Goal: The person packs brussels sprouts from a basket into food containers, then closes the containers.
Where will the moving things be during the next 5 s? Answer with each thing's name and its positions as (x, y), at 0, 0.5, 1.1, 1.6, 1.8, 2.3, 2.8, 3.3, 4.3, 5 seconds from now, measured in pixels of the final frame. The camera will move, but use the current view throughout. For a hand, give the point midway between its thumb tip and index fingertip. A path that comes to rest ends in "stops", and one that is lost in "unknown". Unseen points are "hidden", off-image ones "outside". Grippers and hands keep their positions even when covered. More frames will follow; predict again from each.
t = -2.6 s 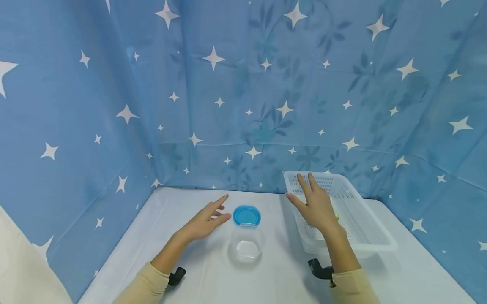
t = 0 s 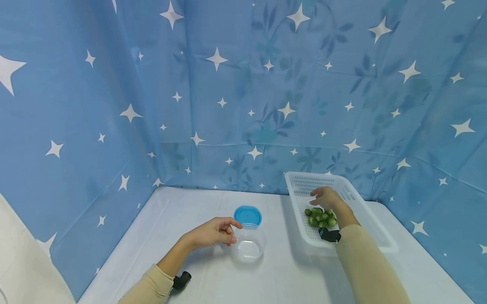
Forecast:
light green brussels sprout: (317, 211) (317, 211) (315, 211) (312, 204) (310, 196) (302, 182) (290, 175) (276, 180) (260, 199) (253, 212)
right hand: (315, 199) (316, 208) (318, 210) (316, 202) (312, 195) (304, 181) (294, 174) (279, 182) (265, 201) (258, 213)

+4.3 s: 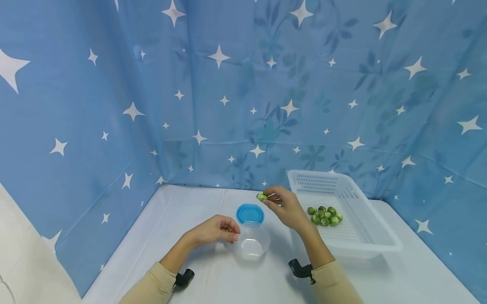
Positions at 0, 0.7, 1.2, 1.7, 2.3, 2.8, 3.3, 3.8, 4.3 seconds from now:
light green brussels sprout: (263, 198) (255, 210) (252, 222) (249, 230) (245, 237) (245, 239) stops
right hand: (267, 199) (261, 211) (257, 224) (254, 233) (251, 240) stops

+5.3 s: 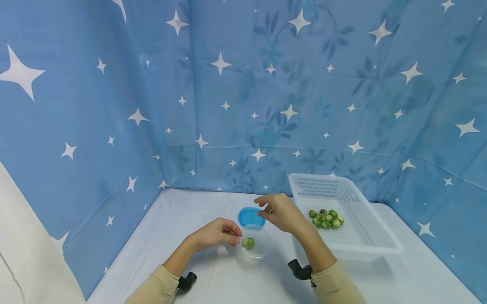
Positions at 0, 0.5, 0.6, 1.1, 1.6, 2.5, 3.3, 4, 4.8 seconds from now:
right hand: (259, 211) (267, 198) (269, 196) (282, 184) (298, 182) (320, 184) (317, 198) (317, 209) (315, 213)

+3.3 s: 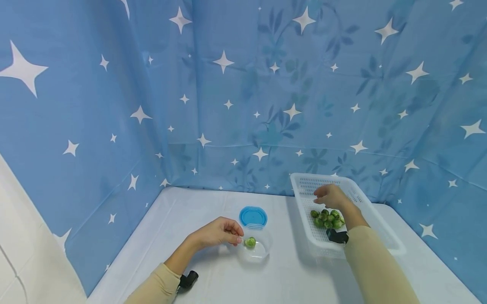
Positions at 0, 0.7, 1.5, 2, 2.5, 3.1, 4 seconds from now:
darker green brussels sprout: (314, 214) (314, 214) (314, 214) (314, 215) (315, 214) (314, 209) (297, 182)
right hand: (319, 198) (319, 209) (317, 214) (318, 215) (318, 216) (317, 210) (299, 184)

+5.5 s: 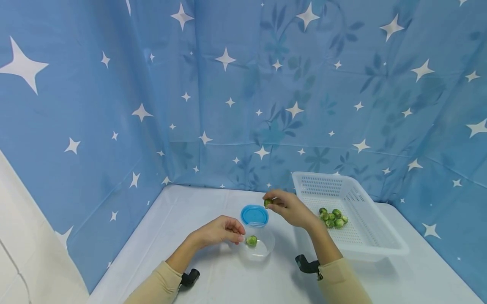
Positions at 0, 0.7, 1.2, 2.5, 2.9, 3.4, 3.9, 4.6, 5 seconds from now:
darker green brussels sprout: (268, 203) (264, 217) (260, 227) (252, 242) (251, 244) stops
right hand: (268, 204) (267, 219) (263, 230) (258, 245) stops

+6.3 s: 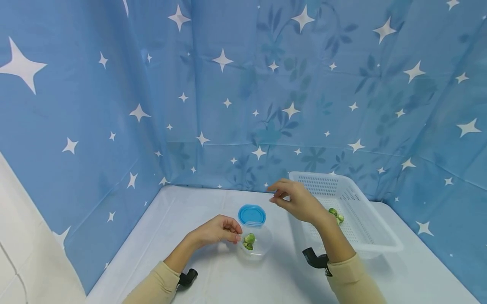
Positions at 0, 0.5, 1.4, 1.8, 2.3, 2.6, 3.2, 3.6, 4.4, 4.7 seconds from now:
right hand: (272, 199) (284, 191) (304, 183) (310, 182) (311, 185) (312, 192) (314, 204) (316, 213) (319, 220) (319, 221)

